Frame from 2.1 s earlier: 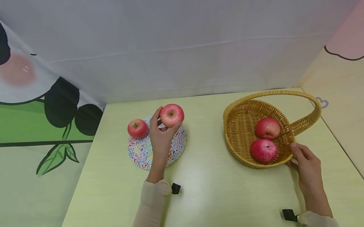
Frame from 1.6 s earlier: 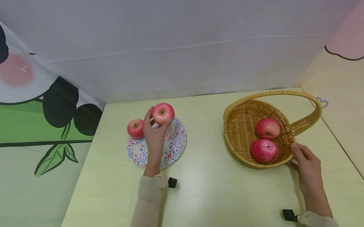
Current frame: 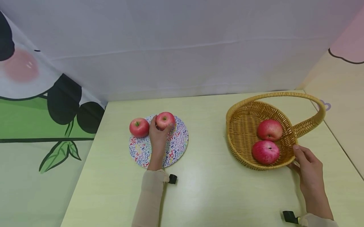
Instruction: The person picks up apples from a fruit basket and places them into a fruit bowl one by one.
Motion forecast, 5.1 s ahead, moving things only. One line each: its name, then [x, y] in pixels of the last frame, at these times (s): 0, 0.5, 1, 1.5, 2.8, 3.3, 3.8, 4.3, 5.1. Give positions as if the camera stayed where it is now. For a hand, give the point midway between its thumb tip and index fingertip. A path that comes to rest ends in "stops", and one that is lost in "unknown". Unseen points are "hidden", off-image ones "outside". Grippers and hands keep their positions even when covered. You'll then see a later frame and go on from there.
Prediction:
left hand: [160, 119] [159, 120] [158, 120] [155, 116] [194, 122] [208, 131] [224, 135] [234, 139] [251, 146]

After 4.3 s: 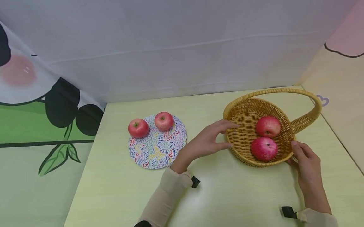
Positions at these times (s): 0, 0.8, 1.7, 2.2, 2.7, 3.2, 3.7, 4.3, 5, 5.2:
deep pink streaked apple: [264, 149] [264, 149] [264, 149] [265, 149] [265, 149] [265, 144] [263, 141] [247, 143] [220, 137] [214, 136]
left hand: [232, 137] [249, 143] [258, 147] [268, 151] [268, 153] [264, 144] [259, 142] [240, 141] [213, 134] [207, 134]

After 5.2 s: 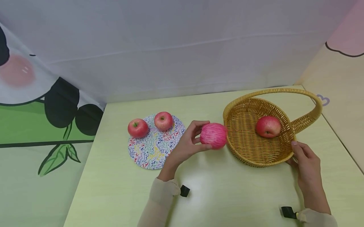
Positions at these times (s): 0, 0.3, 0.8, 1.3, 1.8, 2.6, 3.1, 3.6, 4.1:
deep pink streaked apple: [214, 136] [206, 135] [199, 134] [194, 134] [188, 133] [177, 135] [174, 138] stops
left hand: [206, 134] [199, 133] [194, 132] [189, 133] [183, 133] [170, 134] [167, 138] [166, 139] [165, 139]

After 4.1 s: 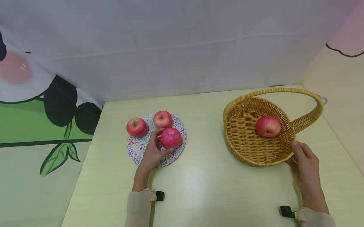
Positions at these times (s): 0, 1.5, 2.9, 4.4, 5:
deep pink streaked apple: [171, 139] [152, 141] [146, 144] stops
left hand: [164, 139] [146, 142] [139, 145] [139, 144] [138, 141]

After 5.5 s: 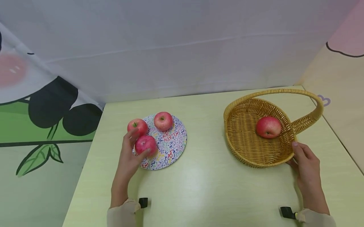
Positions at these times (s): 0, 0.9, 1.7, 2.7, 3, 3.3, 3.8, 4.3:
left hand: [140, 139] [141, 137] [156, 134] [190, 133] [196, 134] [206, 137] [227, 143] [242, 140]

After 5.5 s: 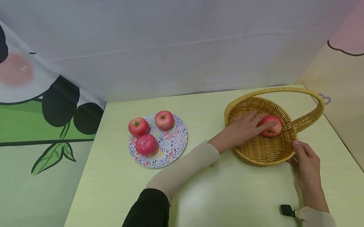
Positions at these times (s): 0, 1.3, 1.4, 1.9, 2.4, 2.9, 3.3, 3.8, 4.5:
red apple with stem: [270, 125] [271, 125] [271, 125] [269, 126] [266, 128] [268, 131] [265, 136] [254, 143] [228, 139]
left hand: [257, 127] [268, 125] [266, 125] [262, 126] [262, 127] [266, 131] [263, 137] [252, 143] [228, 139]

